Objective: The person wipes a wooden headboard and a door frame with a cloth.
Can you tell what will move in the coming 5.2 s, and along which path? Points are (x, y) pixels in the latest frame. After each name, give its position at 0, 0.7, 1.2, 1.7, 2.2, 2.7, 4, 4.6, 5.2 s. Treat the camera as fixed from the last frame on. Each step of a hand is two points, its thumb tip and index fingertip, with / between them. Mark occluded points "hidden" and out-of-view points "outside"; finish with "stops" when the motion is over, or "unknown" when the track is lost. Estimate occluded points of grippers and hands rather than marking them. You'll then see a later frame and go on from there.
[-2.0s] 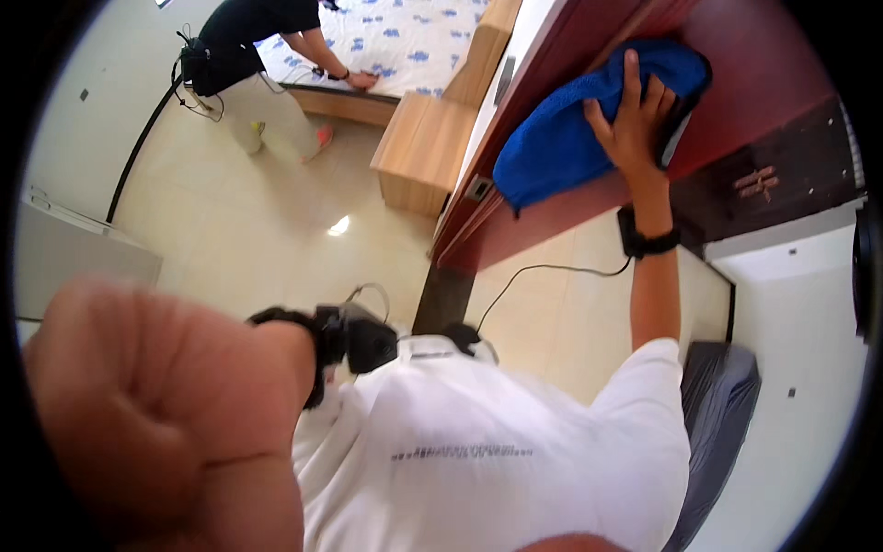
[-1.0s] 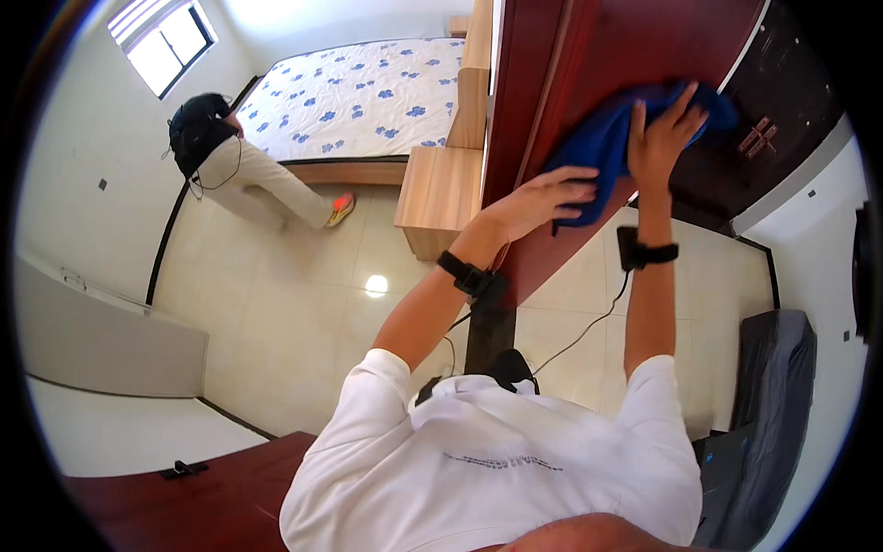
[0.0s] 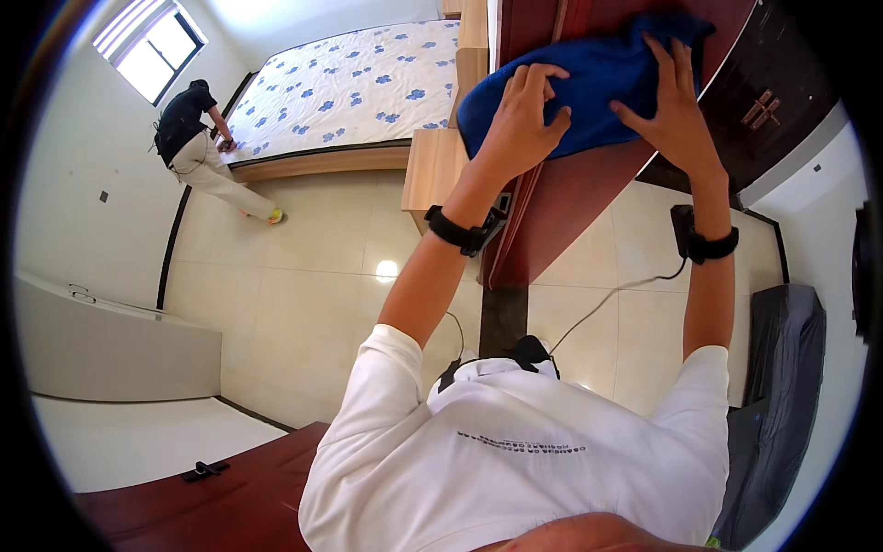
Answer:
blue cleaning cloth: (590, 91) (581, 76) (564, 142) (574, 62) (585, 68) (522, 168) (393, 54) (387, 65) (435, 21)
left hand: (565, 108)/(562, 76) (541, 84)/(543, 47) (517, 152)/(477, 120) (520, 56)/(458, 11) (523, 79)/(484, 32) (493, 140)/(472, 100) (369, 62)/(371, 58) (362, 59)/(374, 50) (415, 22)/(419, 16)
right hand: (618, 92)/(646, 30) (631, 95)/(642, 37) (598, 151)/(608, 133) (645, 60)/(669, 33) (627, 62)/(656, 48) (538, 214)/(553, 190) (405, 50)/(413, 46) (419, 61)/(421, 72) (448, 22)/(456, 19)

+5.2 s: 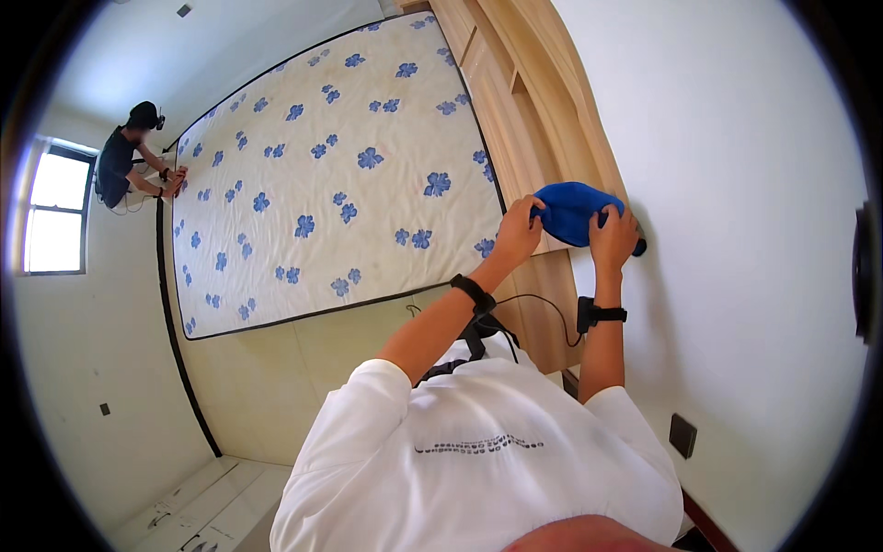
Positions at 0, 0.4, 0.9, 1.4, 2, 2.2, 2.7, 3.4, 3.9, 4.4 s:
blue cleaning cloth: (577, 214) (599, 161) (593, 147) (573, 112) (535, 46) (548, 68) (582, 140) (573, 190) (588, 180) (605, 203)
left hand: (534, 214)/(539, 195) (568, 190)/(588, 163) (574, 176)/(585, 155) (582, 122)/(563, 92) (540, 44)/(525, 27) unknown
right hand: (596, 208)/(611, 201) (574, 177)/(584, 161) (589, 174)/(595, 160) (609, 157)/(627, 141) (596, 157)/(607, 145) (600, 157)/(607, 146) (606, 172)/(613, 159) (589, 190)/(590, 186) (584, 205)/(586, 185) (605, 222)/(620, 209)

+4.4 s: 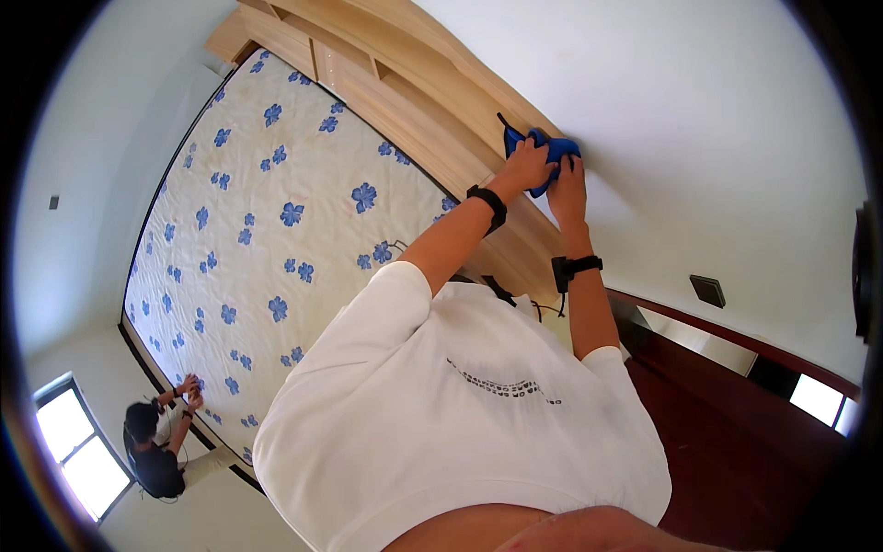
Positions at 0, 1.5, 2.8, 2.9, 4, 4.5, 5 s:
blue cleaning cloth: (545, 155) (625, 317) (762, 369) (762, 369) (760, 370) (772, 381) (754, 369)
left hand: (553, 162)/(543, 149) (634, 329)/(635, 311) (753, 364)/(759, 356) (750, 365)/(756, 358) (760, 365)/(760, 365) (765, 386)/(774, 383) (748, 377)/(745, 380)
right hand: (555, 173)/(561, 152) (604, 330)/(625, 305) (756, 384)/(769, 378) (755, 386)/(768, 379) (763, 370)/(767, 365) (772, 376)/(779, 377) (754, 363)/(764, 360)

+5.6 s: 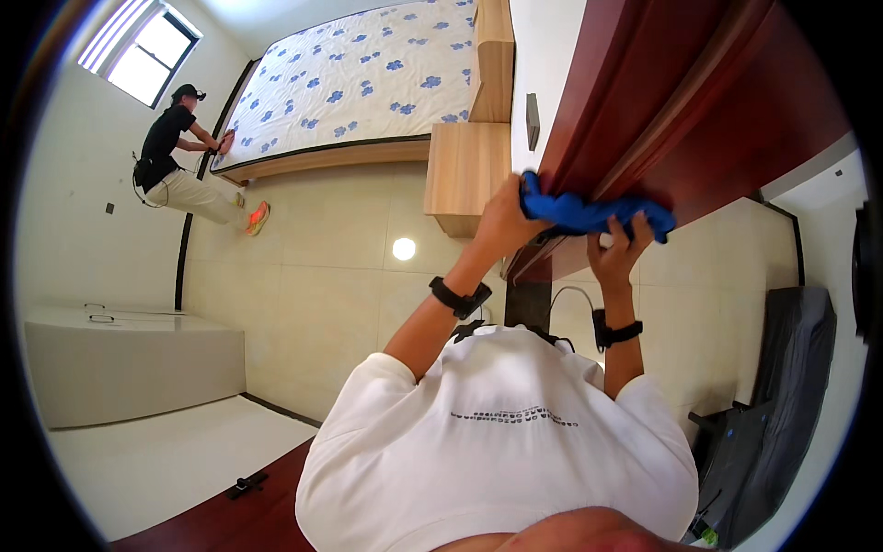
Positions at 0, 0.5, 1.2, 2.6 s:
blue cleaning cloth: (593, 214) (593, 163) (627, 185) (628, 178)
left hand: (546, 216)/(524, 180) (586, 185)/(541, 114) (573, 188)/(550, 149) (589, 190)/(587, 158)
right hand: (596, 223)/(609, 212) (639, 195)/(649, 165) (648, 189)/(670, 187) (634, 189)/(645, 162)

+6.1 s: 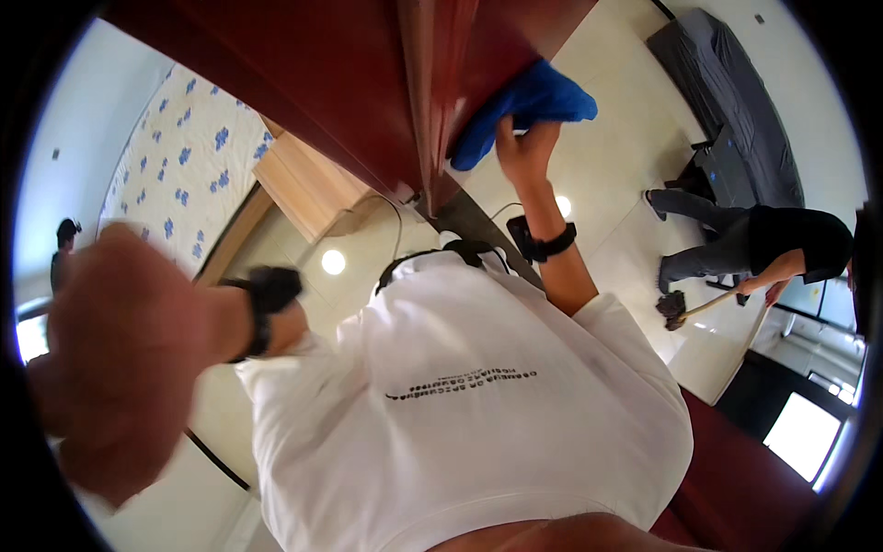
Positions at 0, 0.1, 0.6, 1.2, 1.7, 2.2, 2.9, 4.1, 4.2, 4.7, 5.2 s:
blue cleaning cloth: (524, 105) (489, 137) (414, 197) (386, 216) (317, 239) (389, 213) (331, 229) (609, 433) (622, 429) (640, 513) (601, 516)
left hand: (90, 481)/(90, 406) (316, 321)/(289, 307) (386, 240)/(401, 240) (354, 230)/(358, 228) (278, 235)/(286, 251) (342, 209)/(366, 207) (270, 259)/(288, 254) (581, 431)/(600, 421) (598, 425)/(614, 420) (638, 492)/(650, 507) (607, 495)/(605, 494)
right hand: (503, 112)/(508, 103) (461, 146)/(463, 135) (398, 200)/(411, 195) (381, 215)/(394, 214) (301, 230)/(321, 229) (367, 226)/(371, 225) (357, 229)/(379, 234) (587, 457)/(588, 450) (608, 448)/(606, 446) (628, 521)/(621, 518) (607, 517)/(603, 517)

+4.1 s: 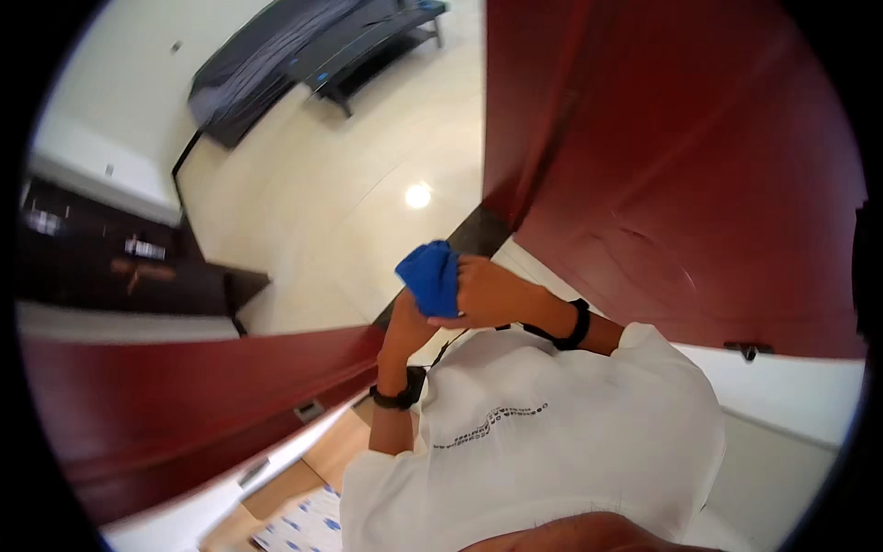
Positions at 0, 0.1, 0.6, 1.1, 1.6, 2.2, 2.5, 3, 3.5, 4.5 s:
blue cleaning cloth: (430, 277) (438, 246) (599, 155) (646, 194) (649, 187) (327, 362) (224, 355) (170, 408) (211, 414) (258, 426)
left hand: (436, 312)/(428, 283) (443, 278)/(441, 249) (560, 170)/(585, 138) (602, 196)/(613, 189) (624, 187)/(644, 178) (341, 338)/(375, 375) (245, 352)/(258, 393) (197, 419)/(194, 432) (234, 418)/(231, 435) (268, 445)/(261, 452)
right hand: (428, 334)/(446, 310) (434, 289)/(456, 271) (605, 186)/(610, 193) (643, 186)/(646, 193) (628, 193)/(627, 209) (317, 337)/(310, 351) (229, 331)/(214, 339) (181, 385)/(159, 397) (213, 400)/(203, 405) (251, 398)/(237, 405)

